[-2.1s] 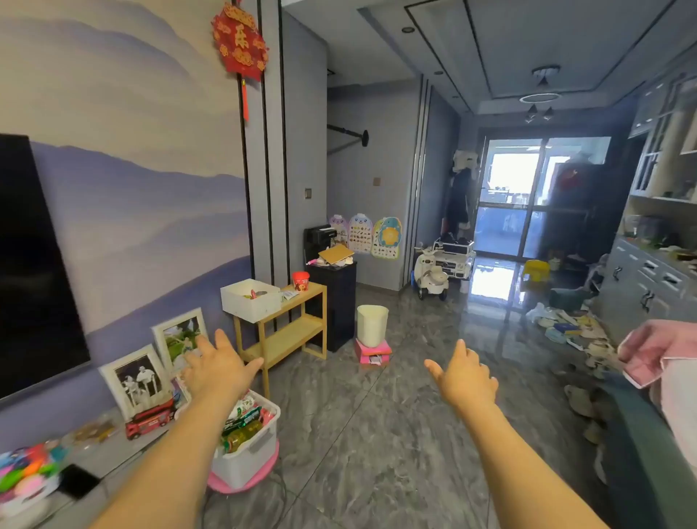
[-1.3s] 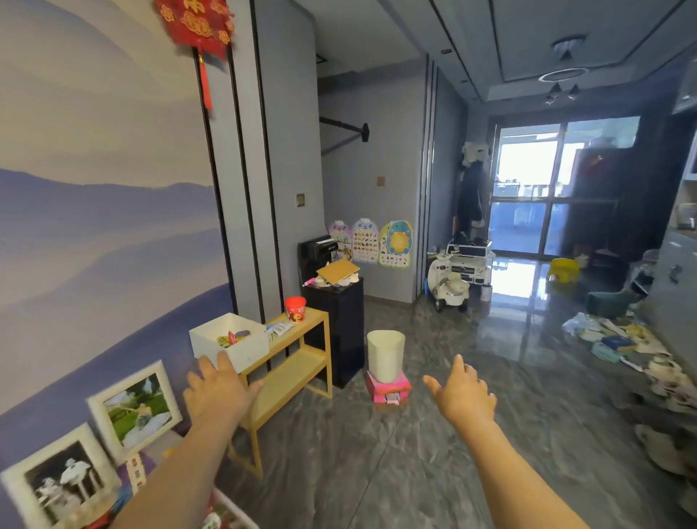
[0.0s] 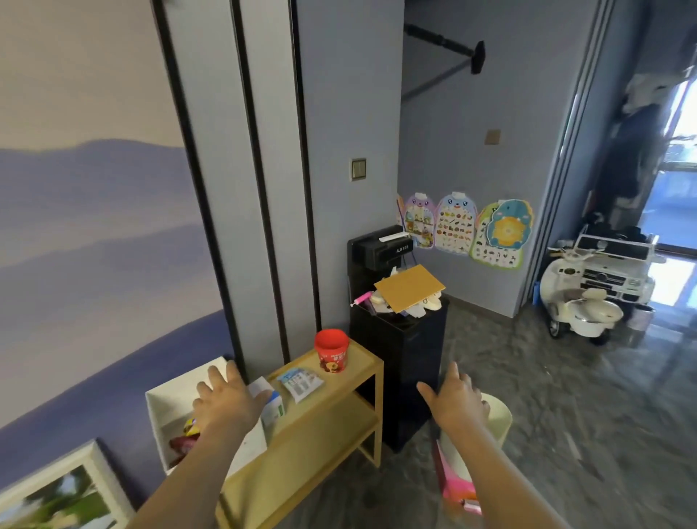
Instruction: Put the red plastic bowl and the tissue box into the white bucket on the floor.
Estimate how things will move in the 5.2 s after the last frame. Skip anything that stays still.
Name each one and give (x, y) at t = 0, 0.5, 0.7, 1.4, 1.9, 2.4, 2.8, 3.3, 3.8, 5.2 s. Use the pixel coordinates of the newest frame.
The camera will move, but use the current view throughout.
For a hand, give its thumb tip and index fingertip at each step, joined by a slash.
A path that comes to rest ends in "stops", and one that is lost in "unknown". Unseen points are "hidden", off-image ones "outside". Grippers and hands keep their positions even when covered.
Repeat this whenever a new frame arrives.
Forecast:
red plastic bowl: (332, 350) (332, 350) (332, 350) (332, 350) (332, 350) (333, 354) (360, 338) (451, 349) (497, 380) (476, 422)
small blue and white packet: (301, 383) (301, 383) (301, 383) (301, 383) (307, 381) (300, 377) (322, 342) (410, 329) (463, 355) (468, 409)
left hand: (269, 386)/(227, 358) (304, 352)/(271, 342) (297, 357)/(267, 350) (309, 364)/(288, 356) (320, 388)/(300, 362) (313, 381)/(299, 367) (336, 343)/(320, 335) (422, 336)/(413, 323) (478, 364)/(466, 351) (477, 412)/(463, 397)
right hand: (421, 379)/(455, 361) (382, 330)/(401, 318) (360, 330)/(376, 318) (330, 339)/(346, 326) (335, 337)/(348, 325) (346, 340)/(349, 330) (373, 325)/(375, 318) (468, 339)/(466, 336) (510, 373)/(512, 365) (482, 416)/(491, 411)

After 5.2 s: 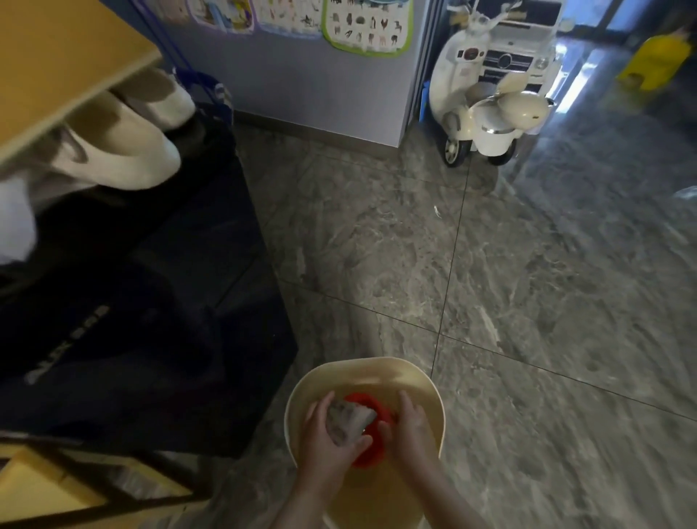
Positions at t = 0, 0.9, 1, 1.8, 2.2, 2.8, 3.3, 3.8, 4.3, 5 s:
red plastic bowl: (370, 428) (351, 423) stops
white box with blue stripe: hidden hidden hidden hidden hidden hidden hidden outside (394, 447) (388, 471)
yellow cylindrical can: hidden hidden hidden hidden hidden hidden hidden outside (339, 439) (286, 522)

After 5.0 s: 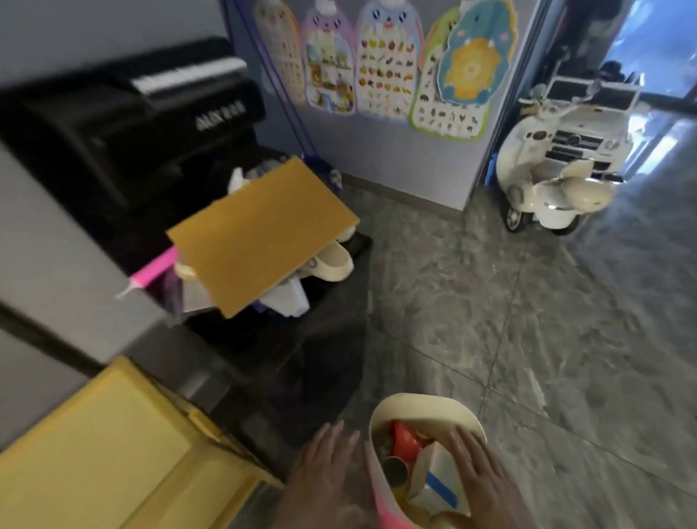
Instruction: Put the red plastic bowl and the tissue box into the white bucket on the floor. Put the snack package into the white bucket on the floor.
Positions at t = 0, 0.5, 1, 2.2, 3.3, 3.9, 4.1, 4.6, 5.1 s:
yellow snack wrappers: outside outside outside outside outside (522, 461) (513, 456) (469, 478) (453, 470)
red snack wrappers: hidden hidden hidden outside outside (389, 442) (413, 432) (402, 483) (400, 446)
right hand: outside/(447, 433) outside unknown

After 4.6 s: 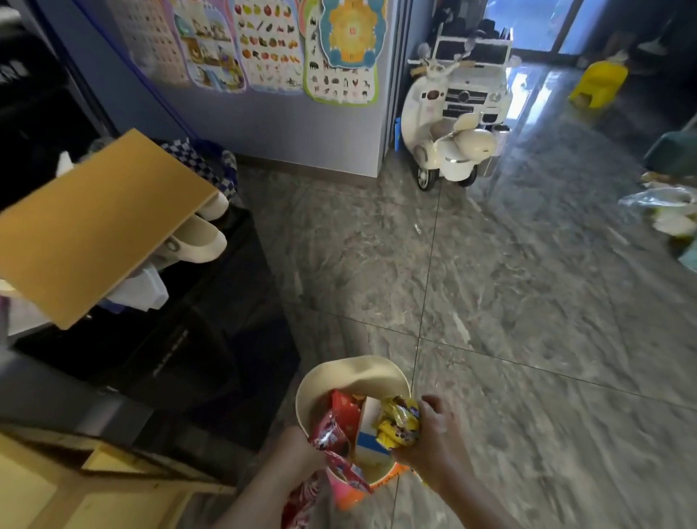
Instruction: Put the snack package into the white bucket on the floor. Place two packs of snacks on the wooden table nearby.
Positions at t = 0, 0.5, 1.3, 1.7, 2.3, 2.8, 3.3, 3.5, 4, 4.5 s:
yellow snack wrappers: (397, 423) (385, 420) (349, 399) (349, 399) (349, 399) (349, 399) hidden hidden hidden hidden
red snack wrappers: (329, 447) (327, 413) (339, 451) (339, 451) hidden hidden hidden hidden hidden hidden
left hand: (337, 452)/(321, 450) (350, 431)/(328, 410) outside unknown
right hand: (388, 455)/(401, 413) (374, 433)/(412, 375) outside/(387, 480) unknown

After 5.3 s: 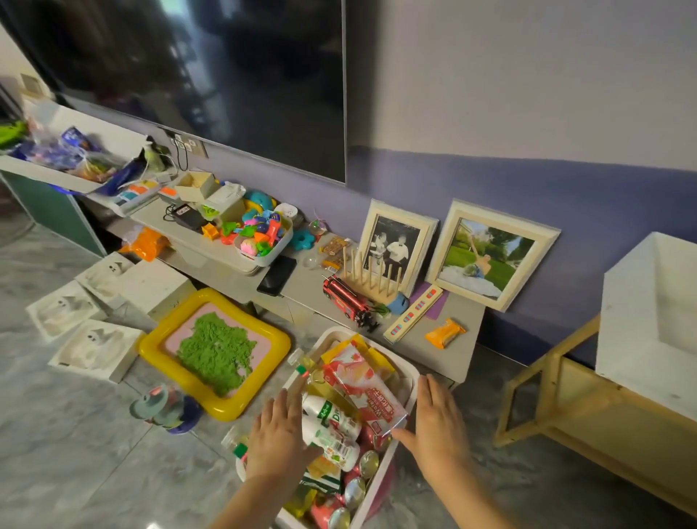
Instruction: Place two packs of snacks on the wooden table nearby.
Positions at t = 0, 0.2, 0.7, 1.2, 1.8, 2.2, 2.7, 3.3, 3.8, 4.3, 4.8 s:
green cracker pack: (321, 473) (321, 473) (321, 473) (309, 460) (300, 457) (241, 426) (463, 354) outside outside outside outside
red and pink wafer pack: (366, 388) (366, 388) (366, 388) (356, 383) (353, 389) (375, 393) (642, 408) outside outside outside outside
left hand: (323, 438)/(296, 380) (303, 456)/(276, 403) (307, 463)/(279, 412) (297, 441)/(283, 411) (299, 451)/(283, 399) (245, 431)/(234, 385) (469, 366)/(455, 304) outside outside outside outside
right hand: (387, 422)/(423, 370) (379, 424)/(412, 373) (354, 434)/(386, 371) (353, 417)/(379, 369) (354, 423)/(370, 373) (381, 432)/(391, 376) (660, 481)/outside outside outside outside outside

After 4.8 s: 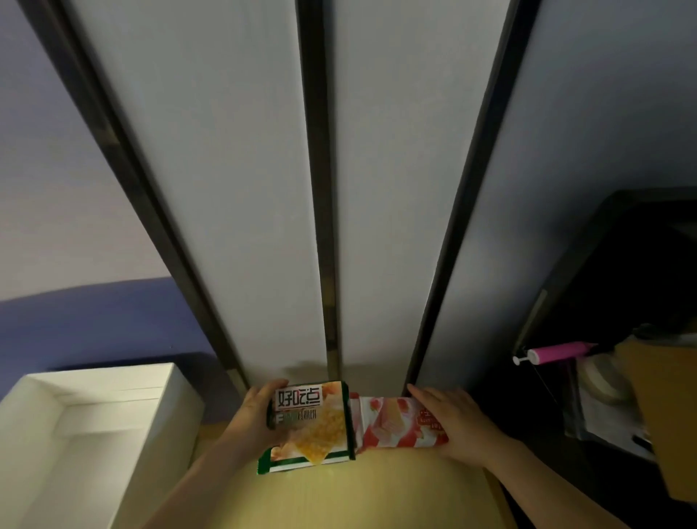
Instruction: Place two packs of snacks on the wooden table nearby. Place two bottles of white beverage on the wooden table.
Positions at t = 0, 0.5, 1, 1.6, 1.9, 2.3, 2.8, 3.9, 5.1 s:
red and pink wafer pack: (399, 423) (400, 432) (411, 435) stops
left hand: (292, 440)/(289, 385) (294, 449)/(289, 388) (233, 492)/(235, 388) outside unknown
right hand: (415, 442)/(409, 381) (417, 449)/(419, 376) (431, 517)/(481, 418) outside unknown

